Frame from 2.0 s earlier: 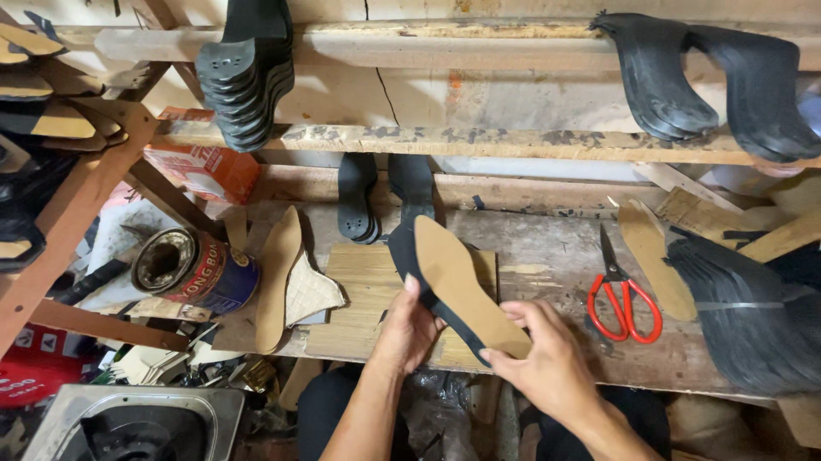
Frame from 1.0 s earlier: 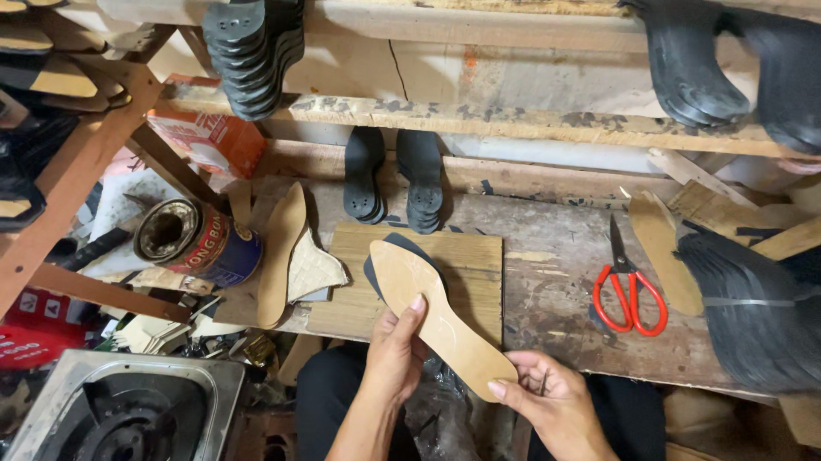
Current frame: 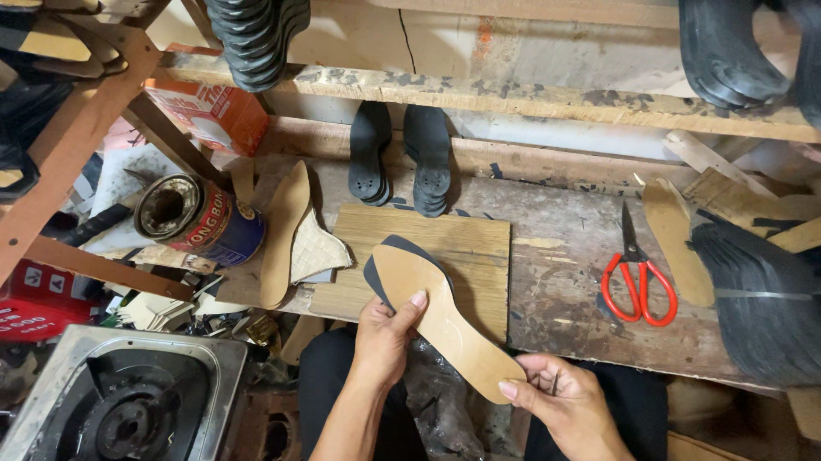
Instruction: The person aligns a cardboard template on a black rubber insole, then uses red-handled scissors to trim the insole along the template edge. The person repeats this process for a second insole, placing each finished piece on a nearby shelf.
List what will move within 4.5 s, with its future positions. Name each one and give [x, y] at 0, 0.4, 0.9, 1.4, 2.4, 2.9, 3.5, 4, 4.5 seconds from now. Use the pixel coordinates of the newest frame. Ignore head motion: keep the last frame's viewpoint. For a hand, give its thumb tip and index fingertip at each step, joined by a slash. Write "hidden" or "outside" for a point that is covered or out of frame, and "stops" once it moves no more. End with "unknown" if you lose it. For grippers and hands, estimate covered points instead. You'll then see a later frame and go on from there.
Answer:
left hand: [422, 296]/[424, 285] [425, 297]/[426, 285] [422, 294]/[424, 280] [422, 293]/[425, 278] [423, 289]/[425, 276] [422, 283]/[425, 270] [424, 283]/[426, 270] stops

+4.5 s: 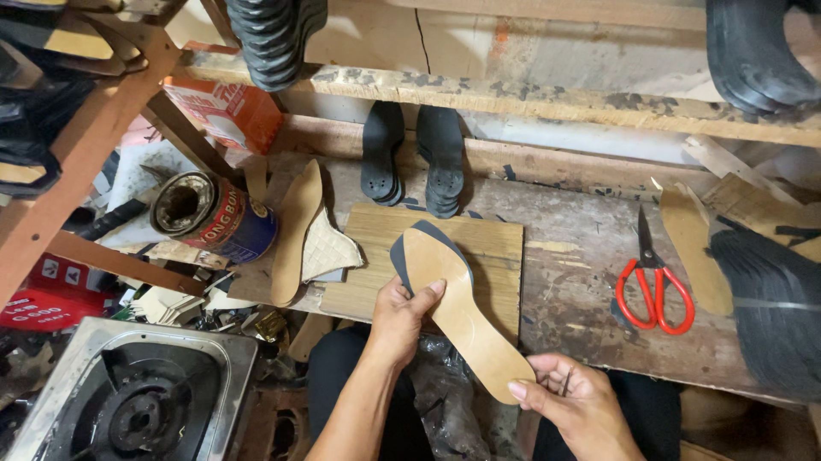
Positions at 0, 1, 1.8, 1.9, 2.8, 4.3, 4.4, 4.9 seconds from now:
tan cardboard insole template: [459, 314] [456, 301] [458, 309] [459, 309] [461, 316] [488, 365] [487, 365] [494, 365]
black rubber insole: [436, 277] [435, 269] [436, 274] [437, 274] [442, 279] [482, 326] [483, 326] [489, 327]
thin silver marking pen: [566, 383] [559, 361] [564, 371] [564, 375] [562, 394] [571, 368] [565, 361] [533, 325]
left hand: [440, 284]/[442, 270] [433, 271]/[438, 263] [437, 280]/[441, 267] [438, 282]/[442, 267] [442, 288]/[446, 273] [480, 336]/[487, 329] [482, 337]/[488, 329] [488, 339]/[497, 332]
right hand: [519, 387]/[518, 371] [512, 367]/[513, 356] [514, 381]/[513, 372] [516, 384]/[515, 375] [516, 402]/[514, 388] [565, 348]/[555, 318] [557, 339]/[552, 304] [541, 321]/[530, 309]

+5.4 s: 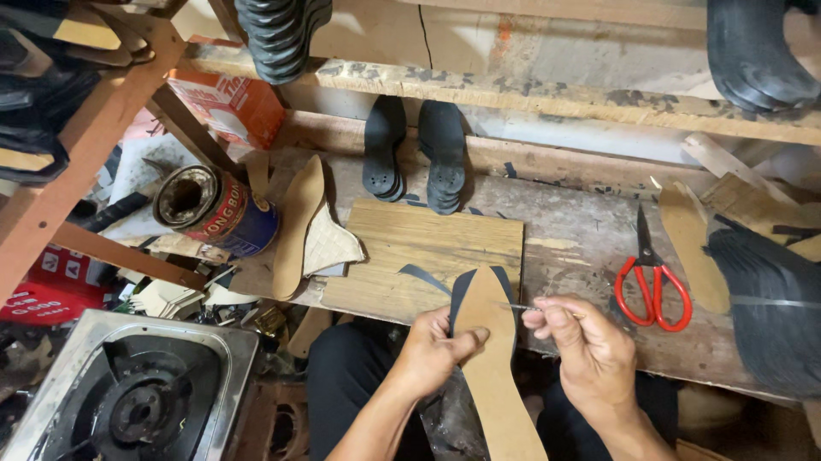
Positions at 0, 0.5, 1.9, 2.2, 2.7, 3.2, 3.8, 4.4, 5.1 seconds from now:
thin silver marking pen: [529, 307] [537, 291] [514, 273] [505, 290] [486, 325] [485, 334] [520, 313] hidden hidden
left hand: [486, 334]/[495, 323] [485, 332]/[492, 322] [494, 342]/[501, 333] [492, 340]/[501, 331] [486, 339]/[497, 329] [483, 340]/[493, 327] [487, 332]/[493, 325] [490, 339]/[495, 329] [491, 347]/[496, 346]
right hand: [552, 313]/[540, 301] [567, 282]/[555, 273] [512, 298]/[511, 282] [526, 286]/[530, 257] [503, 327]/[498, 320] [494, 342]/[490, 334] [520, 313]/[521, 309] [503, 319]/[498, 314] [525, 308]/[520, 301]

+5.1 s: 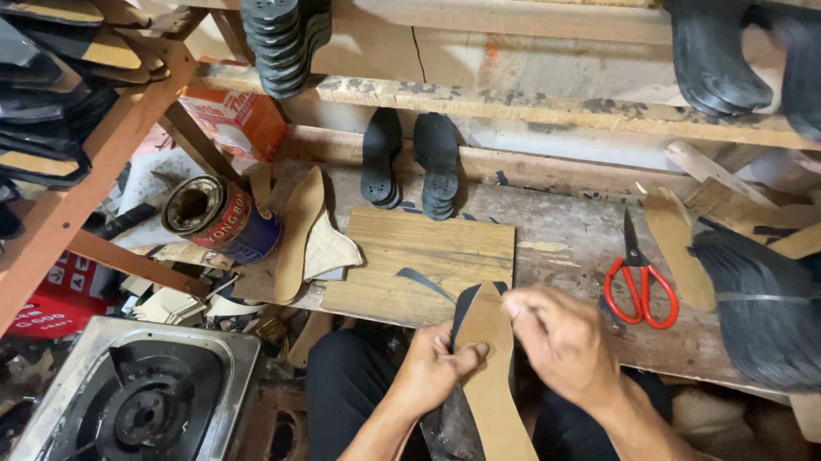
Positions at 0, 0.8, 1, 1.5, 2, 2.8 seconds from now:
tan cardboard insole template: [489, 371] [473, 368] [475, 373] [491, 388] [480, 375] [492, 384]
black rubber insole: [485, 337] [461, 326] [464, 332] [489, 355] [474, 335] [488, 349]
thin silver marking pen: hidden [506, 336] [511, 341] [505, 305] [513, 321] hidden
left hand: [486, 349]/[491, 348] [465, 338]/[468, 331] [467, 347]/[471, 338] [487, 371]/[495, 367] [475, 350]/[479, 342] [488, 361]/[495, 357]
right hand: [516, 306]/[512, 300] [517, 351]/[517, 339] [523, 355]/[523, 344] [524, 317]/[520, 305] [532, 339]/[531, 328] [516, 333]/[516, 324]

